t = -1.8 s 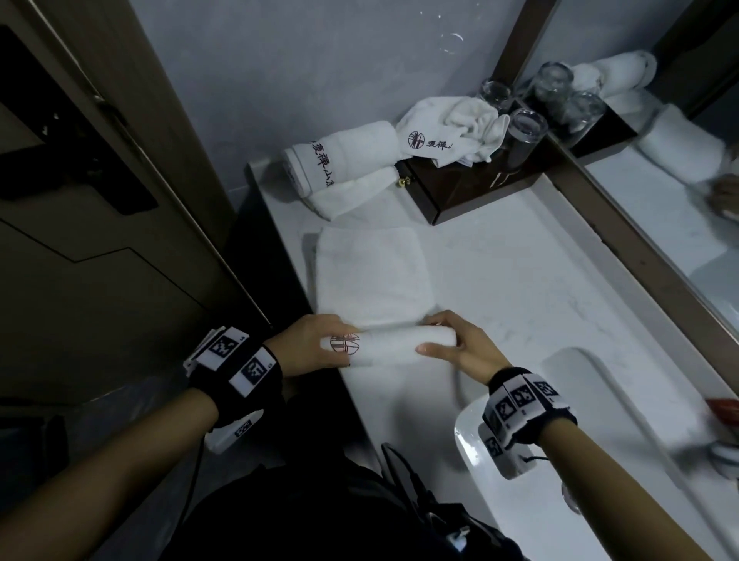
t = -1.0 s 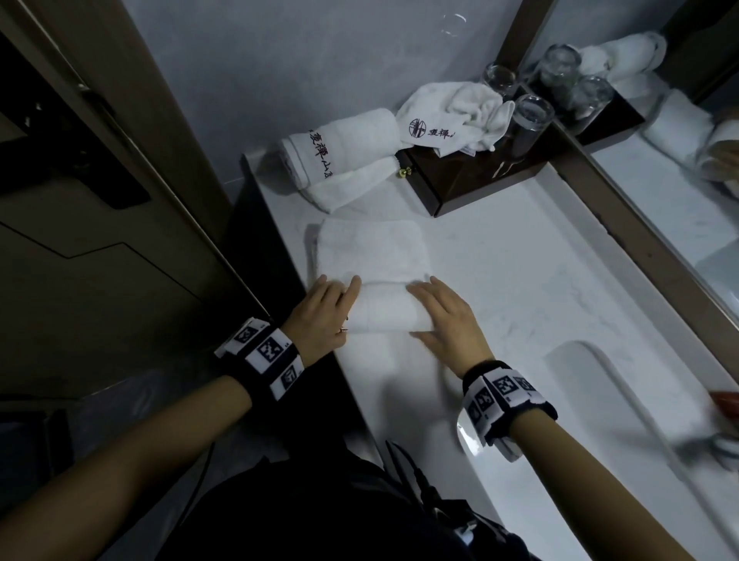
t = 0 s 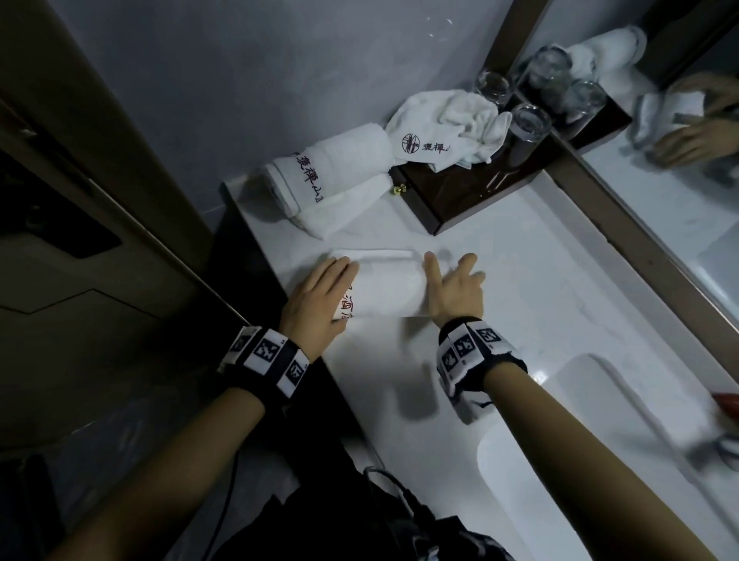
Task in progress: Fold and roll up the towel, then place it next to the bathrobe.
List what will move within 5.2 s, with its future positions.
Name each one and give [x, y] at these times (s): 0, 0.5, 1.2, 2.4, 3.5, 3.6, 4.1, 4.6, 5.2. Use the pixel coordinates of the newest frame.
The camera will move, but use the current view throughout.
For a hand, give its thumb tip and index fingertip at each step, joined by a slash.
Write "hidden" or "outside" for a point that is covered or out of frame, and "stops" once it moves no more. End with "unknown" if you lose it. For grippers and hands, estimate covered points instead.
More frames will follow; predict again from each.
white towel with red lettering: [381, 286] [391, 266] [363, 227] [389, 243] stops
white towel with red lettering: [330, 171] [330, 171] [340, 165] [355, 229] [437, 401] [433, 404] [431, 390] [429, 358] [438, 344]
left hand: [344, 324]/[354, 266] [370, 327]/[344, 264] [313, 195]/[308, 149] [400, 305]/[353, 236] [412, 475]/[417, 420] [411, 475]/[412, 424] [412, 447]/[398, 401] [400, 368]/[393, 334] [400, 358]/[399, 311]
right hand: [428, 258]/[456, 260] [397, 248]/[418, 257] [374, 187]/[413, 162] [407, 247]/[388, 230] [472, 441]/[490, 403] [474, 497]/[464, 433] [476, 423]/[476, 404] [476, 391]/[485, 362] [488, 326]/[487, 343]

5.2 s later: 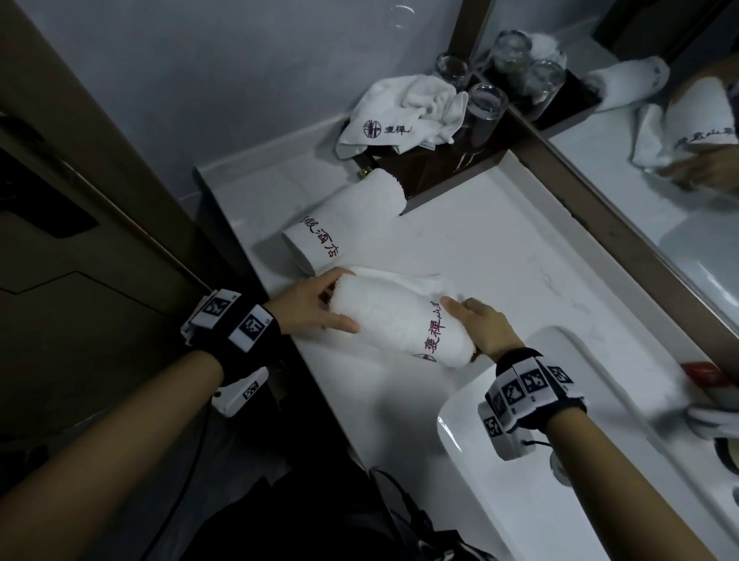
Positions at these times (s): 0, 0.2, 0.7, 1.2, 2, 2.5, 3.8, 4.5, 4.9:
white towel with red lettering: [346, 222] [346, 222] [346, 222] [346, 222] [346, 222] [346, 222] [346, 222] [327, 184] [329, 181]
white towel with red lettering: [401, 317] [397, 314] [387, 332] [352, 326] [260, 224] [256, 181] [302, 160] [303, 148] [297, 147]
left hand: [356, 325]/[357, 282] [358, 300]/[359, 274] [380, 280]/[369, 292] [357, 286]/[371, 282] [217, 258]/[264, 247] [207, 189]/[243, 194] [263, 189]/[271, 151] [258, 181]/[249, 132] [289, 224]/[282, 188]
right hand: [445, 295]/[448, 314] [438, 296]/[448, 281] [403, 323]/[401, 317] [358, 300]/[383, 297] [265, 209]/[298, 203] [273, 120]/[277, 129] [372, 199]/[388, 236] [323, 186]/[343, 185] [322, 179]/[355, 194]

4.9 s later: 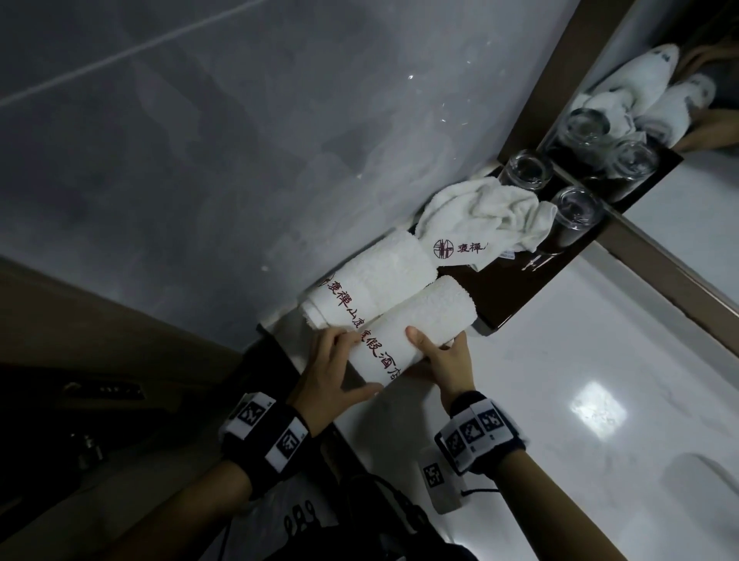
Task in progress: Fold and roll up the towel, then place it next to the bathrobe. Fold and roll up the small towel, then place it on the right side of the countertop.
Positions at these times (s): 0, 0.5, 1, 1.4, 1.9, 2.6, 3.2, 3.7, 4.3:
white towel with red lettering: [413, 329] [413, 330] [427, 341] stops
small white towel with logo: [483, 221] [483, 221] [481, 215] [486, 220] [458, 305] [478, 529] outside outside outside
left hand: [378, 388]/[361, 342] [374, 386]/[362, 336] [404, 338]/[408, 304] [393, 347]/[402, 308] [455, 358]/[408, 281] [480, 540]/[517, 533] outside outside outside
right hand: [406, 328]/[431, 318] [431, 317]/[443, 351] [462, 270]/[469, 231] [499, 213]/[502, 212] [477, 270]/[470, 289] [510, 469]/[454, 458] outside/[537, 520] [617, 507]/[611, 525] outside/[716, 547]

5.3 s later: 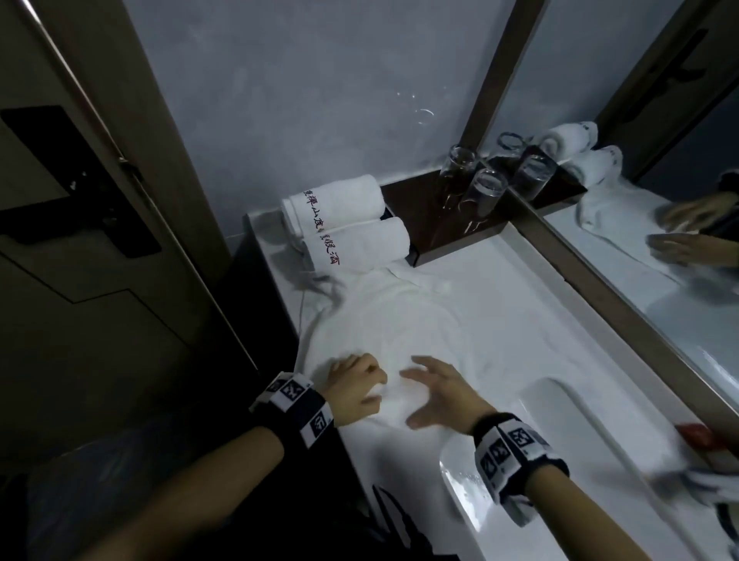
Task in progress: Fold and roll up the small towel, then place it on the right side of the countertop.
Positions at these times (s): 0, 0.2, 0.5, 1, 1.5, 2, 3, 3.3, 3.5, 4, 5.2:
small white towel with logo: [381, 335] [384, 336] [387, 336] [388, 362] [386, 370] [389, 369] [387, 346] [389, 342] [387, 343] [389, 342] [378, 267]
left hand: [379, 399]/[383, 379] [372, 415]/[377, 383] [374, 389]/[374, 388] [345, 416]/[369, 396] [324, 416]/[352, 379] [319, 415]/[348, 390] [301, 313]/[300, 299] [312, 299]/[303, 289] [313, 303]/[307, 295] [315, 305]/[315, 296] [305, 268]/[302, 251]
right hand: [410, 424]/[401, 376] [412, 431]/[411, 383] [413, 421]/[419, 392] [463, 407]/[467, 418] [437, 342]/[430, 329] [442, 325]/[454, 307] [478, 327]/[482, 328] [472, 311]/[474, 311] [465, 316]/[473, 318] [452, 306]/[464, 315] [463, 252]/[465, 243]

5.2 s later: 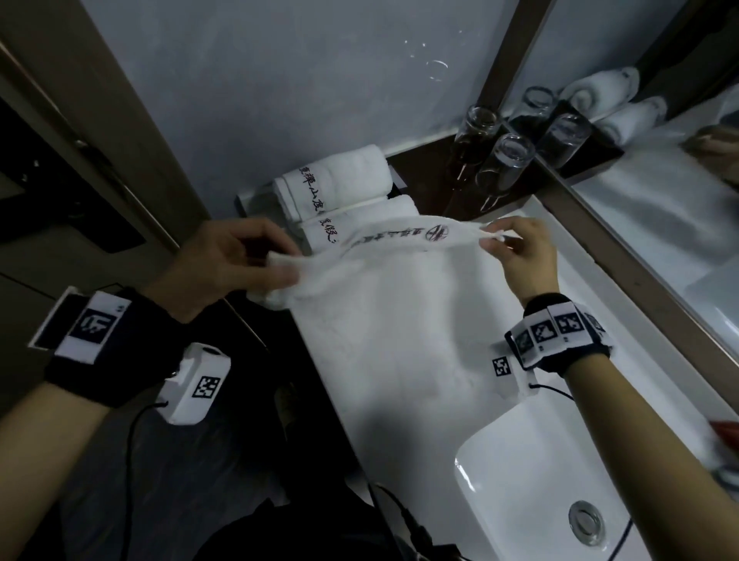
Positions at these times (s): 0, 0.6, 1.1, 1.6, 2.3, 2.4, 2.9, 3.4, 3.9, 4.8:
small white towel with logo: [387, 266] [414, 346] [432, 359] [428, 359] [431, 358] [431, 359] [431, 358] [430, 357] [435, 353] [429, 358]
left hand: [299, 281]/[295, 259] [415, 449]/[424, 447] [428, 380]/[439, 371] [409, 258]/[399, 250] [406, 275]/[408, 245] [417, 306]/[429, 291] [467, 360]/[476, 370] [471, 372]/[488, 350] [431, 483]/[431, 423] [377, 428]/[375, 426]
right hand: [484, 240]/[486, 230] [472, 316]/[497, 305] [494, 318]/[491, 299] [473, 290]/[478, 294] [489, 294]/[499, 303] [488, 320]/[495, 342] [472, 414]/[483, 419] [461, 442]/[481, 450] [481, 448]/[472, 438] [472, 456]/[469, 442]

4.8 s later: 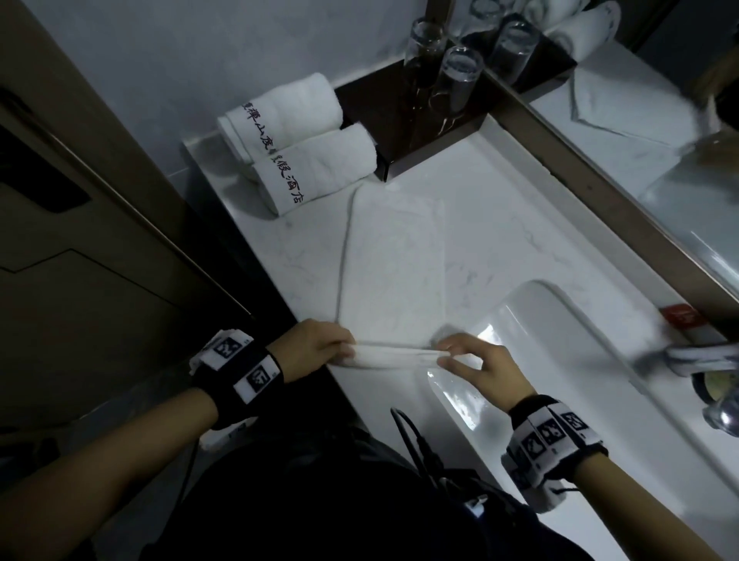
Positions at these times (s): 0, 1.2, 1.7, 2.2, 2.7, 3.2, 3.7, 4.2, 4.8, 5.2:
small white towel with logo: [393, 278] [394, 269] [395, 264] [393, 263] [390, 276] [392, 271] [399, 273] [400, 259] [403, 244] [378, 227]
left hand: [349, 347]/[348, 348] [352, 320]/[354, 319] [346, 301]/[359, 296] [339, 335]/[361, 319] [343, 303]/[356, 289] [353, 307]/[355, 290] [353, 294]/[362, 283] [362, 261]/[368, 236] [357, 229]/[379, 206] [354, 267]/[350, 269]
right hand: [440, 360]/[436, 348] [459, 318]/[446, 324] [427, 305]/[439, 302] [421, 336]/[421, 314] [426, 304]/[436, 299] [429, 312]/[432, 292] [440, 275]/[458, 268] [437, 269]/[448, 259] [412, 273]/[434, 245] [355, 238]/[372, 261]

